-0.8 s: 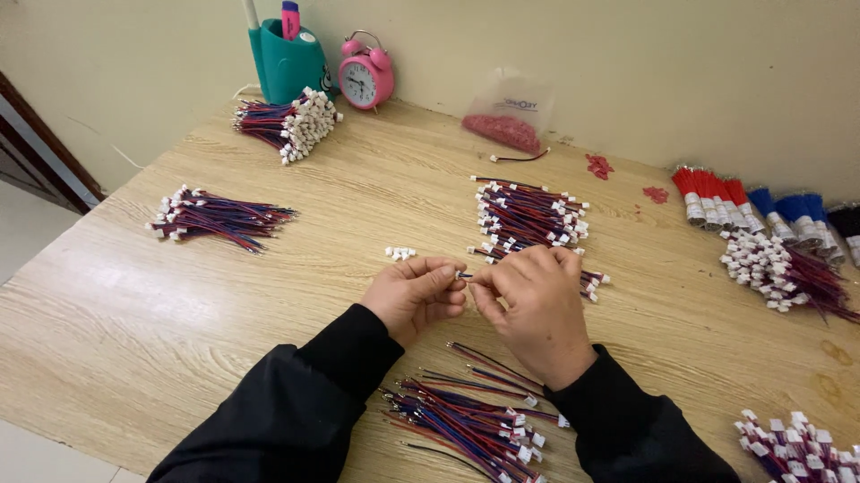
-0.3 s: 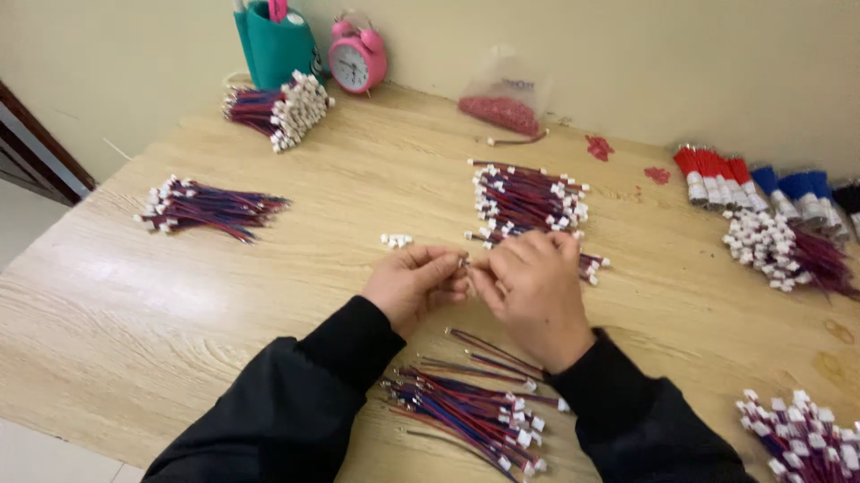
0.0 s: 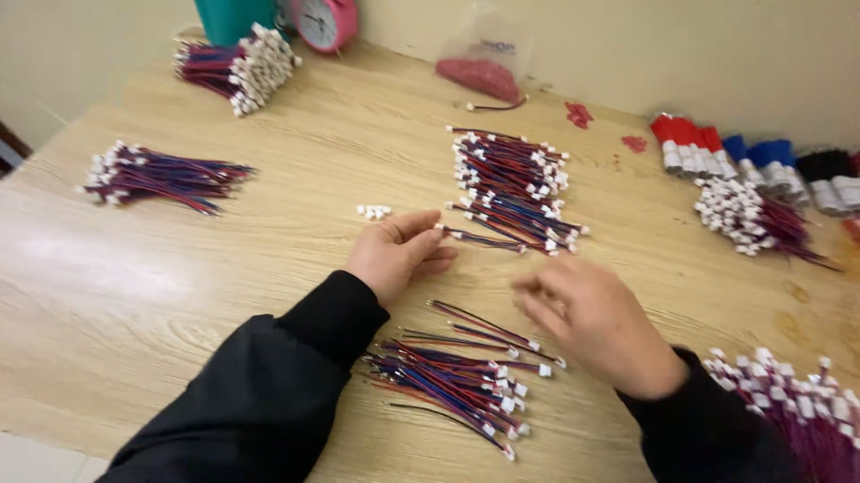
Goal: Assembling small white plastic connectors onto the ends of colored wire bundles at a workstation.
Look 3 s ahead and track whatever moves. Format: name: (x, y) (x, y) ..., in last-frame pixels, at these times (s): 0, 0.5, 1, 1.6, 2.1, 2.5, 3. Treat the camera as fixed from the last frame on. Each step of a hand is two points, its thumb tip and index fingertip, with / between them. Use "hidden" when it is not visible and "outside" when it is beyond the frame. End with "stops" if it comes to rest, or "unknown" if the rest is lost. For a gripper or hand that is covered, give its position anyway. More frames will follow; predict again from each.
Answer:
colored wire with white connectors on both ends: (481, 239) (485, 256) (475, 255) (490, 205) hidden hidden hidden
colored wire with one white connector: (481, 323) (486, 316) (498, 291) (440, 235) (452, 235) (459, 216) (442, 244)
left hand: (442, 234)/(440, 218) (460, 263)/(468, 247) (498, 309)/(503, 280) (445, 233)/(451, 236) (445, 236)/(448, 240) (416, 226)/(418, 228) (438, 243)/(435, 251)
right hand: (519, 299)/(518, 288) (528, 351)/(542, 344) (521, 303)/(531, 305) (494, 218)/(490, 208) (464, 235)/(463, 233) (514, 202)/(516, 208) (446, 249)/(448, 251)

